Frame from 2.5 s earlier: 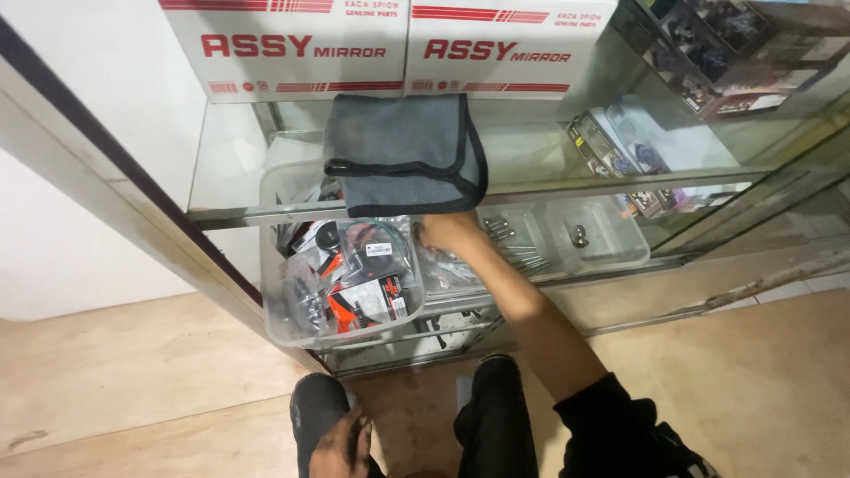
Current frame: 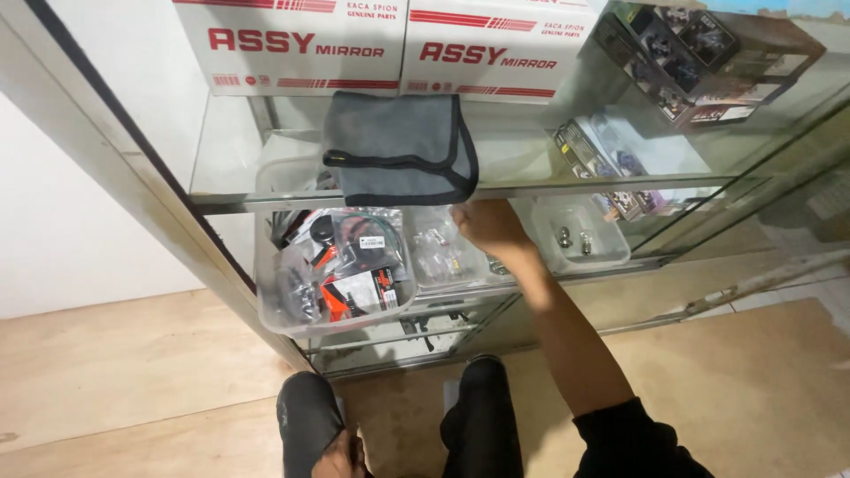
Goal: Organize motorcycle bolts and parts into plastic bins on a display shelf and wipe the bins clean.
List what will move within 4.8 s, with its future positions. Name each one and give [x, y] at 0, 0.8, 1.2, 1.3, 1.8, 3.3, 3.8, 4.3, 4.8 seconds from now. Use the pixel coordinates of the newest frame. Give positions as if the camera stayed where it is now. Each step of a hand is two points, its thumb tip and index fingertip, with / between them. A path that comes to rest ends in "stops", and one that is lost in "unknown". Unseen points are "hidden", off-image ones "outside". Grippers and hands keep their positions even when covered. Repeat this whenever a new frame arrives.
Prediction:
left hand: [356, 446]/[355, 425] [357, 443]/[354, 424] [357, 444]/[356, 428] [358, 447]/[357, 423] [360, 443]/[359, 416] [383, 376]/[380, 358] [385, 382]/[381, 360] [396, 354]/[394, 337] [416, 330]/[415, 316]
right hand: [456, 213]/[457, 208] [447, 227]/[434, 186] [452, 232]/[426, 210] [449, 245]/[423, 226] [449, 260]/[421, 223] [457, 237]/[451, 215] [451, 260]/[438, 242] [458, 243]/[443, 234] [475, 234]/[458, 229]

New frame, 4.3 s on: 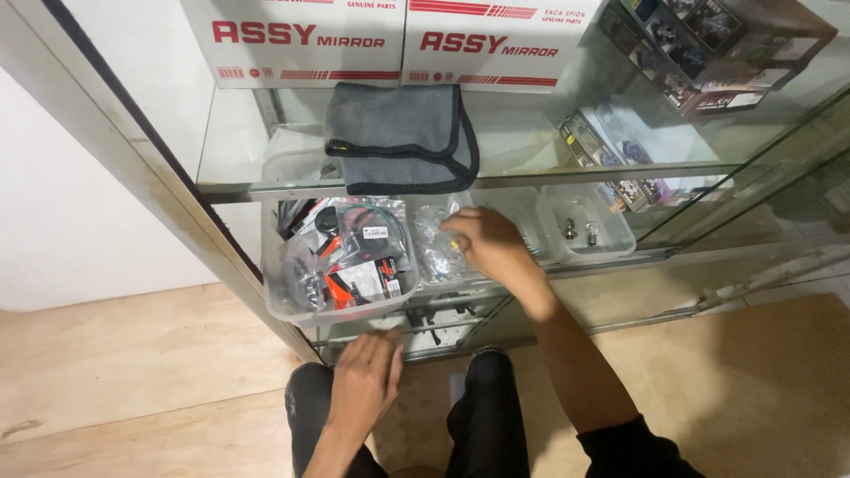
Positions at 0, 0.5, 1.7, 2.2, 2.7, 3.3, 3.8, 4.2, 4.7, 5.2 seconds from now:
short chrome fitting: [591, 235] [591, 235] [591, 235] [591, 235] [591, 235] [591, 235] [591, 235] [591, 235] [581, 231] [571, 227]
left hand: [396, 348]/[394, 331] [415, 323]/[414, 309] [384, 345]/[382, 339] [397, 349]/[396, 340] [392, 350]/[393, 338] [388, 354]/[387, 344] [372, 373]/[371, 363] [359, 388]/[358, 376] [353, 387]/[348, 376] [354, 388]/[348, 378]
right hand: [457, 238]/[442, 230] [474, 229]/[456, 224] [498, 225]/[489, 211] [503, 232]/[494, 227] [504, 228]/[499, 234] [516, 230]/[508, 227] [533, 263]/[530, 259] [588, 271]/[594, 265] [578, 224]/[581, 218] [572, 235]/[572, 225]

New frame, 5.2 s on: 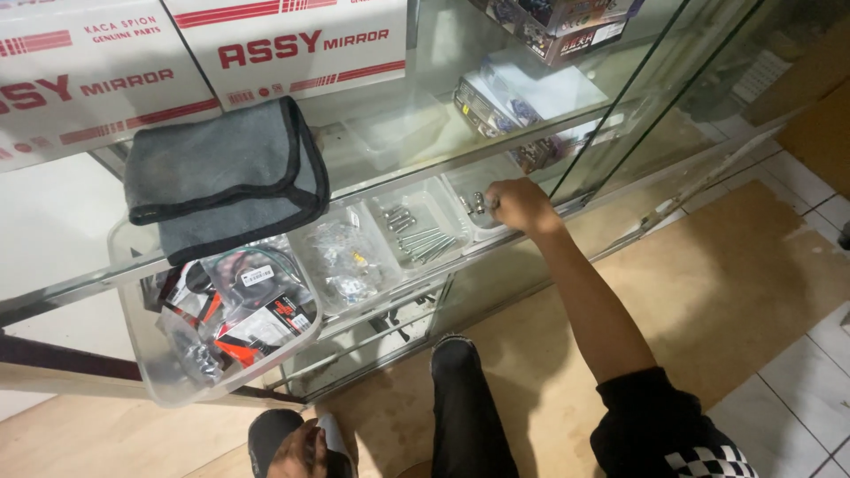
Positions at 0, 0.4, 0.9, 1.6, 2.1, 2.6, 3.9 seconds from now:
left hand: [321, 429]/[312, 420] [327, 425]/[323, 414] [328, 425]/[322, 418] [486, 283]/[484, 254] [494, 284]/[481, 222] [495, 279]/[496, 229] [494, 281]/[492, 234]
right hand: [493, 211]/[491, 201] [492, 207]/[486, 204] [507, 198]/[506, 197] [473, 206]/[471, 191] [484, 203]/[485, 198] [492, 201]/[491, 199] [485, 206]/[473, 198]

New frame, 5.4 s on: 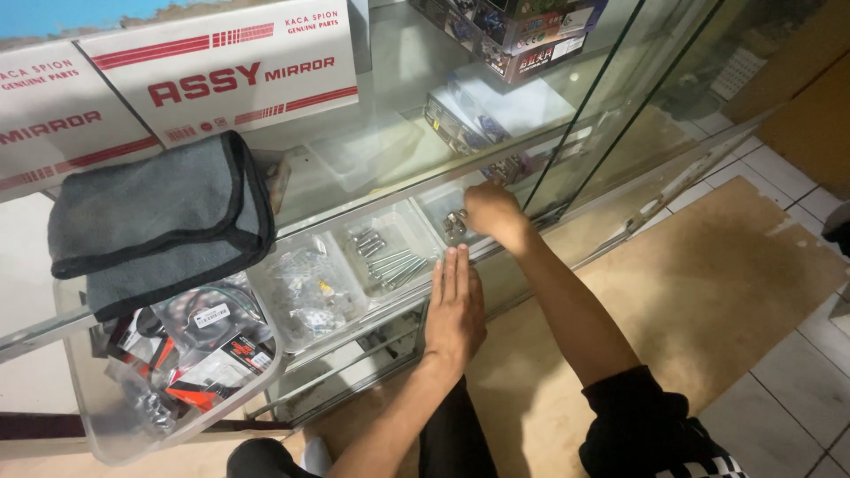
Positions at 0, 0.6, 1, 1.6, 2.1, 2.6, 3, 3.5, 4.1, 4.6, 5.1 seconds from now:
small clear bag of bolts: hidden hidden hidden hidden hidden [320, 307] [326, 292] [311, 296] [323, 294] [308, 290] [300, 300]
left hand: [470, 313]/[466, 261] [469, 312]/[465, 263] [467, 309]/[466, 265] [473, 318]/[475, 282] [367, 418]/[359, 395] outside outside/[293, 477] outside/[297, 477] outside stops
right hand: [474, 216]/[478, 210] [469, 217]/[478, 214] [467, 219]/[474, 209] [468, 212]/[471, 202] [447, 294]/[452, 275] [323, 316]/[317, 302] [333, 283]/[328, 281] [305, 306]/[302, 285] [325, 278]/[321, 275] [310, 282]/[309, 270] [298, 294]/[290, 284]

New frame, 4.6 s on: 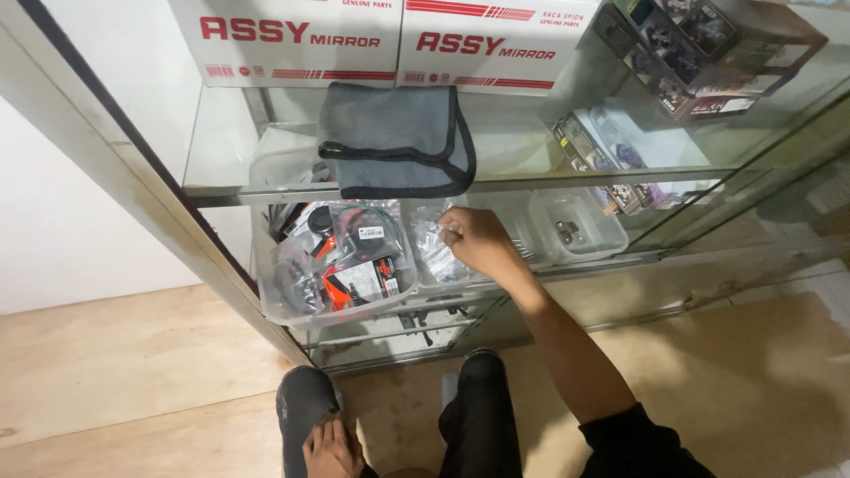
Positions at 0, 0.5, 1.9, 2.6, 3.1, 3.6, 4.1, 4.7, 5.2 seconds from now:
large clear bin of packaged parts: [335, 246] [335, 246] [335, 246] [335, 246] [353, 241] [351, 263] [363, 266] [358, 243] [354, 235]
left hand: [356, 447]/[335, 411] [356, 451]/[336, 410] [359, 443]/[339, 412] [344, 403]/[329, 387] [343, 296]/[276, 295] [344, 327]/[289, 308] [348, 313]/[287, 295] [357, 299]/[297, 283] [335, 292]/[293, 285]
right hand: [441, 235]/[442, 224] [438, 239]/[432, 229] [432, 210]/[429, 207] [428, 203]/[434, 203] [416, 191]/[412, 166] [402, 175]/[393, 155] [368, 120]/[362, 98] [390, 156]/[388, 144] [472, 187]/[464, 184]

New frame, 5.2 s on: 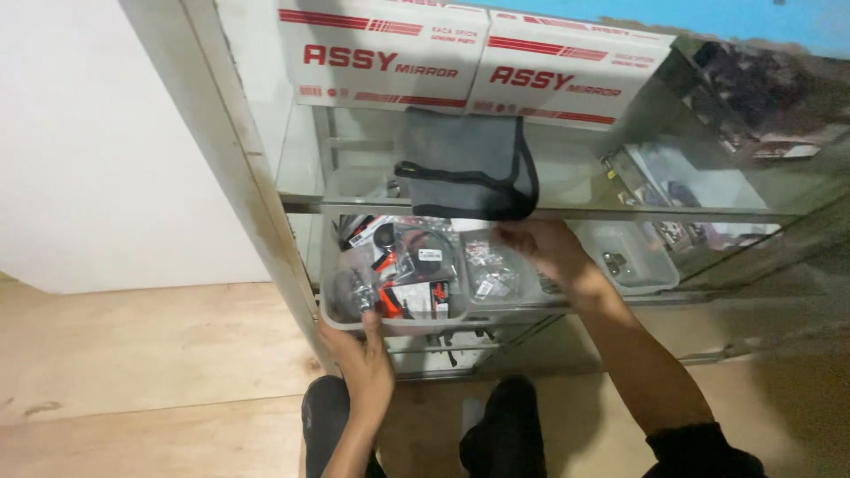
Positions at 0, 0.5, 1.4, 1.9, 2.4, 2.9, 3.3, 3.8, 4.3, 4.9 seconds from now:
gray cloth with black trim: [466, 165] [466, 165] [451, 159] [417, 426] [508, 364] [544, 396] [452, 411] [455, 387] [455, 392] [546, 376]
orange and white part packet: hidden [476, 325] [419, 366] [400, 344] [428, 369] [428, 370] [437, 400] [448, 437] [407, 374] [436, 378]
left hand: [373, 312]/[331, 299] [382, 357]/[316, 337] [378, 373]/[406, 339] [373, 367]/[410, 341] [394, 374]/[412, 343] [398, 373]/[416, 346] [454, 436]/[459, 411] [432, 408]/[446, 393] [409, 389]/[420, 358] [410, 375]/[402, 344]
right hand: [514, 215]/[505, 210] [516, 326]/[521, 324] [467, 227]/[448, 148] [463, 458]/[434, 416] [509, 416]/[516, 371] [563, 429]/[567, 412] [489, 454]/[467, 412] [488, 409]/[482, 382] [482, 424]/[477, 391] [532, 420]/[553, 396]

